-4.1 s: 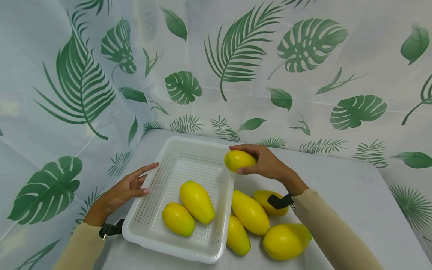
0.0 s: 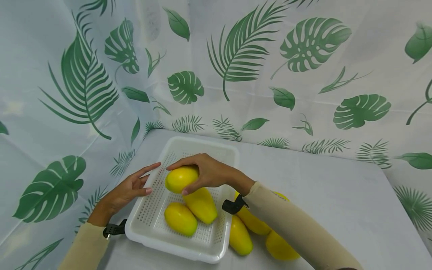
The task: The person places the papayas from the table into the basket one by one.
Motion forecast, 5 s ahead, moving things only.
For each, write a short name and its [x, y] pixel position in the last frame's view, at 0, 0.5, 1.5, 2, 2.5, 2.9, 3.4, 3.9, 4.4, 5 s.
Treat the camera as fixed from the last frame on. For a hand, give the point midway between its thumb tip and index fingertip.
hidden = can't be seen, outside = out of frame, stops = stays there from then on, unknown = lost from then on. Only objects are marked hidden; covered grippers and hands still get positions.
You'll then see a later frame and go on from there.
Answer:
small yellow papaya: [182, 180] [178, 183] [195, 172] stops
right hand: [182, 181] [178, 184] [189, 176] [204, 169] [217, 165] [227, 165] [237, 166] [247, 168] [255, 172] [263, 177]

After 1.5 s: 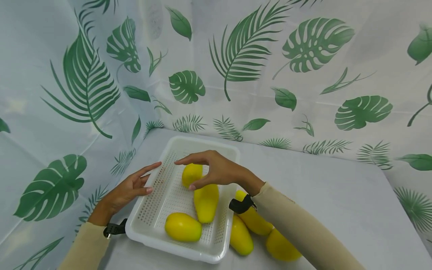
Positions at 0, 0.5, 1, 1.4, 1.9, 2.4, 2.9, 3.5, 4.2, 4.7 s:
right hand: [190, 176] [206, 169] [219, 165] [228, 165] [238, 166] [249, 168] [256, 172] [264, 178] [269, 183] [270, 188]

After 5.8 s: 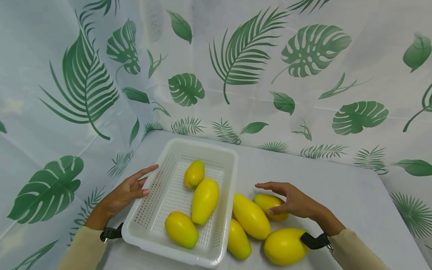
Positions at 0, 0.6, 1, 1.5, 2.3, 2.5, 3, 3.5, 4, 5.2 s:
slender yellow papaya: [271, 207] [270, 207] [270, 207] [273, 201] [274, 198] [274, 195] [272, 191] [269, 188] [263, 185] [243, 179]
right hand: [269, 197] [266, 202] [265, 204] [269, 197] [270, 194] [270, 192] [268, 189] [265, 186] [259, 184] [239, 178]

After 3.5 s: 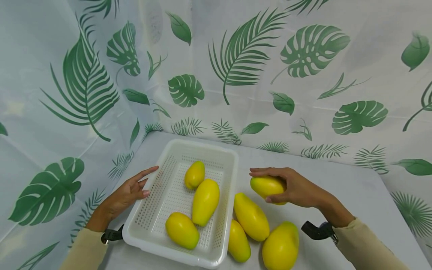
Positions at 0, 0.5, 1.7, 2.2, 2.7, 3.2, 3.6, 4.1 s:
slender yellow papaya: [269, 188] [263, 186] [243, 179] [233, 172] [226, 167] [223, 164] [221, 163] [218, 162]
right hand: [265, 186] [259, 184] [239, 179] [230, 172] [223, 166] [219, 163] [217, 162] [214, 161]

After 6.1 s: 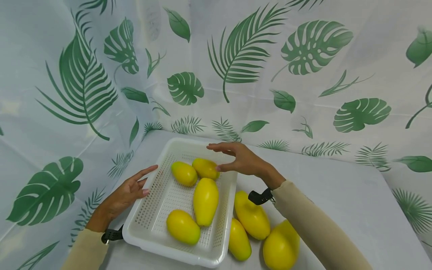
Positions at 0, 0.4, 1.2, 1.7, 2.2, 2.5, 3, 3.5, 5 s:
right hand: [219, 158] [225, 157] [240, 160] [252, 166] [257, 172] [260, 177] [268, 187] [273, 198] [282, 226]

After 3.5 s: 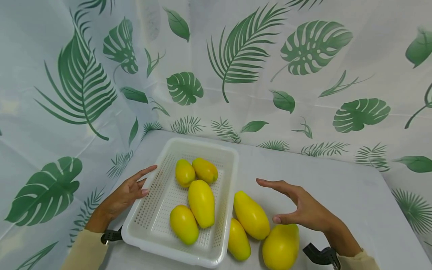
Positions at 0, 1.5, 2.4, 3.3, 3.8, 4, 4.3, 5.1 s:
large plump yellow papaya: [280, 246] [280, 247] [280, 246] [281, 249] [281, 251] [281, 251] [283, 246] [287, 235]
right hand: [273, 198] [281, 226] [285, 230] [283, 238] [283, 242] [283, 241] [286, 237] [289, 223]

